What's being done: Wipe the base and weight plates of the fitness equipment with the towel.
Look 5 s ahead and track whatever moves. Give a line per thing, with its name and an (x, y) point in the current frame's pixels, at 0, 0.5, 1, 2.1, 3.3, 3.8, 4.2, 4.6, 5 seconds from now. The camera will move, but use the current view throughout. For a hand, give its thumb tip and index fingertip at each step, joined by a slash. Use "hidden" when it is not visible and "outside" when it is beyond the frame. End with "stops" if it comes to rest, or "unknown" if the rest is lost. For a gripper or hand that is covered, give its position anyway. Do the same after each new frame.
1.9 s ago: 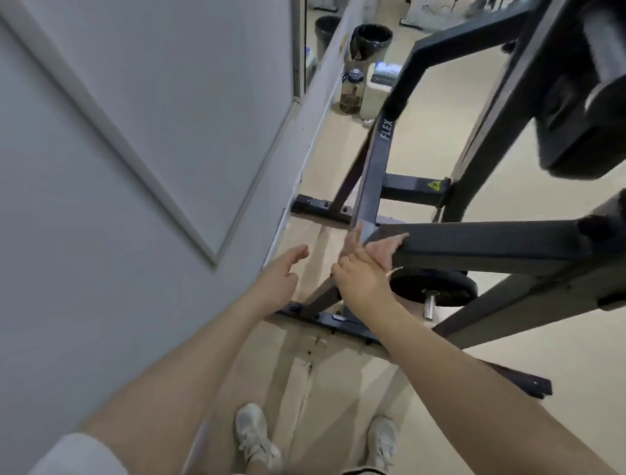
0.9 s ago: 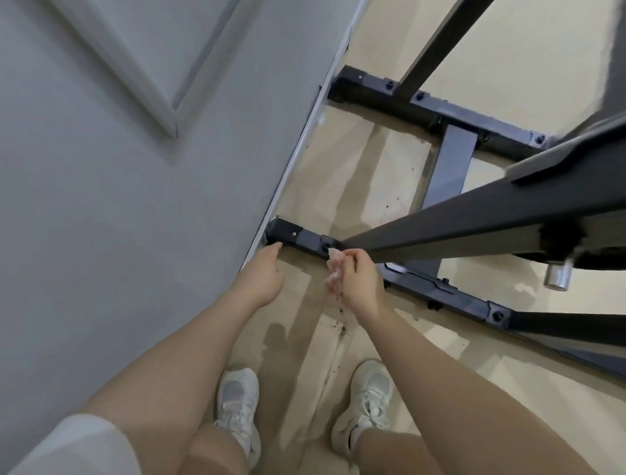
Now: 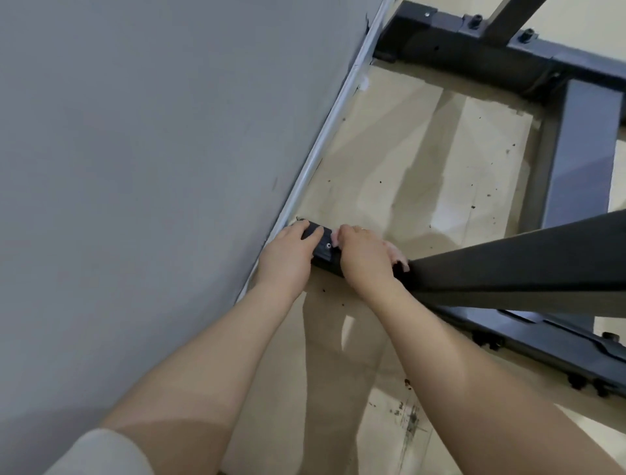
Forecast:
pink and white towel: (391, 253) (343, 236) (356, 250) (355, 256) (366, 250) (350, 238) (351, 236) (354, 243) (375, 306)
left hand: (304, 246)/(318, 215) (311, 246)/(319, 219) (313, 248)/(320, 219) (302, 267)/(319, 223) (323, 272)/(334, 240) (318, 258)/(336, 236) (320, 255)/(337, 235) (318, 258)/(341, 235) (324, 283)/(340, 240)
right hand: (350, 249)/(339, 238) (355, 239)/(355, 241) (341, 282)/(345, 269) (353, 272)/(347, 239) (364, 269)/(372, 238) (362, 252)/(363, 240) (363, 250)/(364, 241) (364, 271)/(365, 238) (389, 334)/(374, 299)

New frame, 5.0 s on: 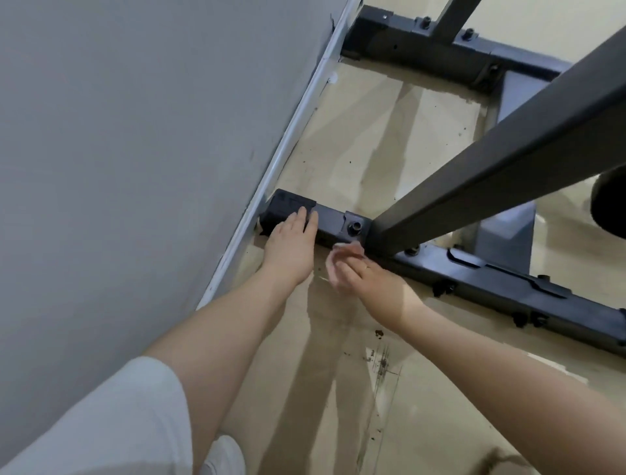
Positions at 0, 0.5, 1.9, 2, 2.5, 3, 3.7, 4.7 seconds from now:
pink and white towel: (343, 261) (416, 246) (430, 255) (425, 256) (430, 251) (431, 249) (438, 242) (440, 258)
left hand: (298, 243)/(311, 205) (359, 271)/(373, 244) (386, 284)/(403, 245) (391, 288)/(405, 249) (397, 288)/(412, 247) (391, 298)/(411, 253) (387, 297)/(413, 253) (389, 290)/(411, 252)
right hand: (356, 285)/(342, 256) (415, 247)/(411, 244) (430, 286)/(429, 249) (427, 274)/(419, 250) (447, 264)/(434, 251) (449, 258)/(436, 244) (447, 243)/(438, 238) (443, 287)/(423, 268)

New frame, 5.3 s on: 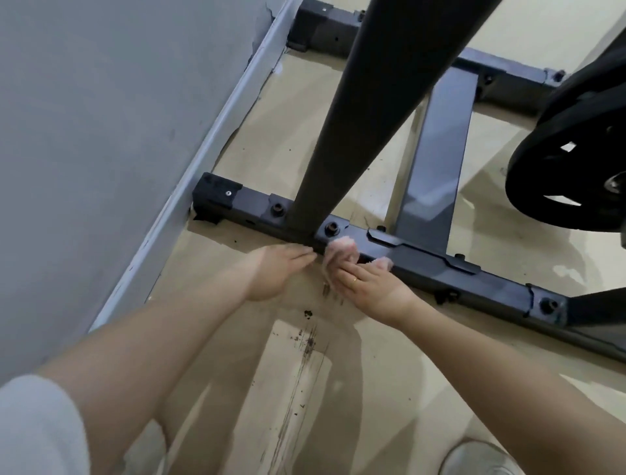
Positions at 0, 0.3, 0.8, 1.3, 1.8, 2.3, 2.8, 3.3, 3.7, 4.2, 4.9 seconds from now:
pink and white towel: (344, 257) (307, 255) (338, 258) (403, 207) (412, 251) (435, 259) (420, 256) (484, 261) (438, 245) (458, 258) (449, 270)
left hand: (288, 263)/(318, 242) (247, 239)/(266, 210) (261, 270)/(290, 231) (324, 272)/(350, 238) (340, 274)/(362, 235) (360, 277)/(382, 244) (367, 275)/(393, 247) (390, 281)/(411, 241) (404, 289)/(420, 254) (400, 297)/(432, 264) (408, 302)/(427, 265)
right hand: (357, 280)/(331, 267) (313, 276)/(315, 267) (357, 272)/(336, 262) (402, 239)/(401, 206) (381, 277)/(405, 246) (404, 279)/(425, 253) (410, 280)/(422, 251) (506, 266)/(508, 251) (443, 262)/(439, 240) (479, 286)/(466, 255) (460, 306)/(442, 282)

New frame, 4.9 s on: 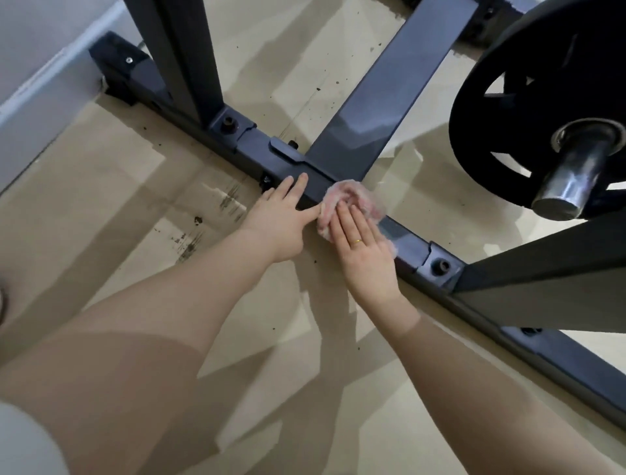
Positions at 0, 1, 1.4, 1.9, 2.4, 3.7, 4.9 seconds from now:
pink and white towel: (348, 204) (389, 255) (291, 195) (358, 233) (410, 240) (424, 269) (537, 306)
left hand: (294, 226)/(328, 194) (274, 209)/(313, 175) (248, 180)/(279, 147) (297, 217)/(330, 174) (317, 243)/(352, 204) (334, 247)/(366, 210) (540, 285)/(541, 261)
right hand: (350, 246)/(337, 215) (392, 265)/(385, 236) (305, 229)/(286, 201) (386, 277)/(375, 238) (408, 276)/(420, 244) (407, 290)/(427, 264) (512, 316)/(541, 288)

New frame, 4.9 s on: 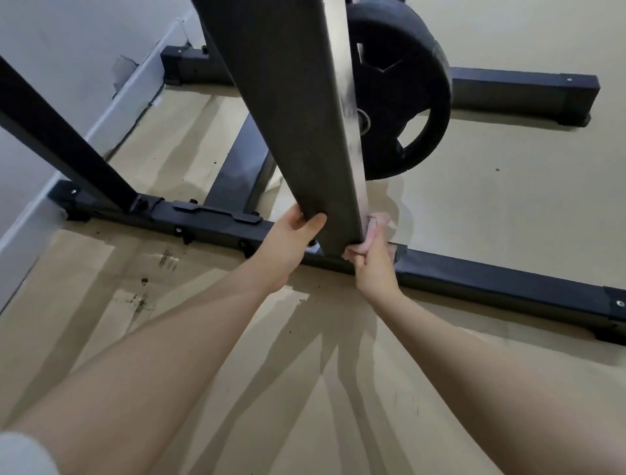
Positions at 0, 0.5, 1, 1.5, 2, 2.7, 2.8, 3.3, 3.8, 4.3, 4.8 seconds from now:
pink and white towel: (370, 235) (366, 184) outside hidden (365, 229) (420, 240) (398, 263) (427, 274) (419, 261) (403, 252) (393, 263)
left hand: (324, 213)/(324, 200) (295, 168)/(300, 162) (239, 86)/(281, 103) unknown
right hand: (354, 249)/(370, 223) (346, 205)/(351, 179) (297, 32)/outside unknown

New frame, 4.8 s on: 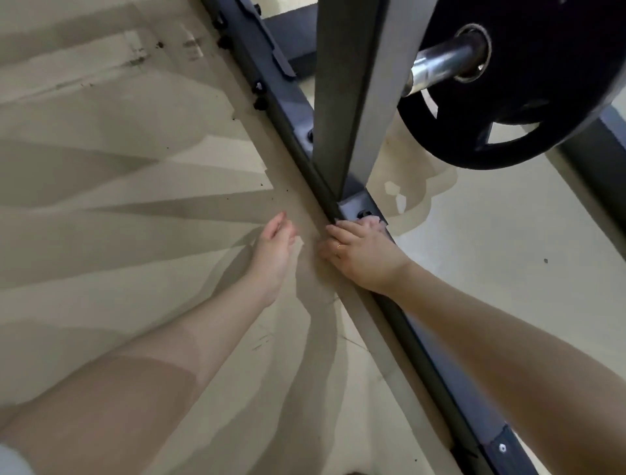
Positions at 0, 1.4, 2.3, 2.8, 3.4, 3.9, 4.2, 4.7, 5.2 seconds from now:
pink and white towel: (364, 225) (383, 235) (405, 265) (372, 264) (375, 260) (377, 284) (378, 281) (403, 258) (366, 270)
left hand: (288, 222)/(285, 211) (359, 229)/(340, 206) (369, 239)/(370, 248) (368, 229)/(350, 254) (383, 241)/(373, 255) (396, 272)/(407, 269) (382, 245)/(390, 243) (347, 243)/(386, 203) (326, 238)/(357, 220)
right hand: (337, 250)/(326, 242) (403, 251)/(402, 236) (406, 273)/(409, 269) (383, 266)/(391, 282) (407, 270)/(382, 258) (403, 281)/(411, 247) (398, 297)/(413, 301) (396, 247)/(397, 232) (375, 252)/(384, 249)

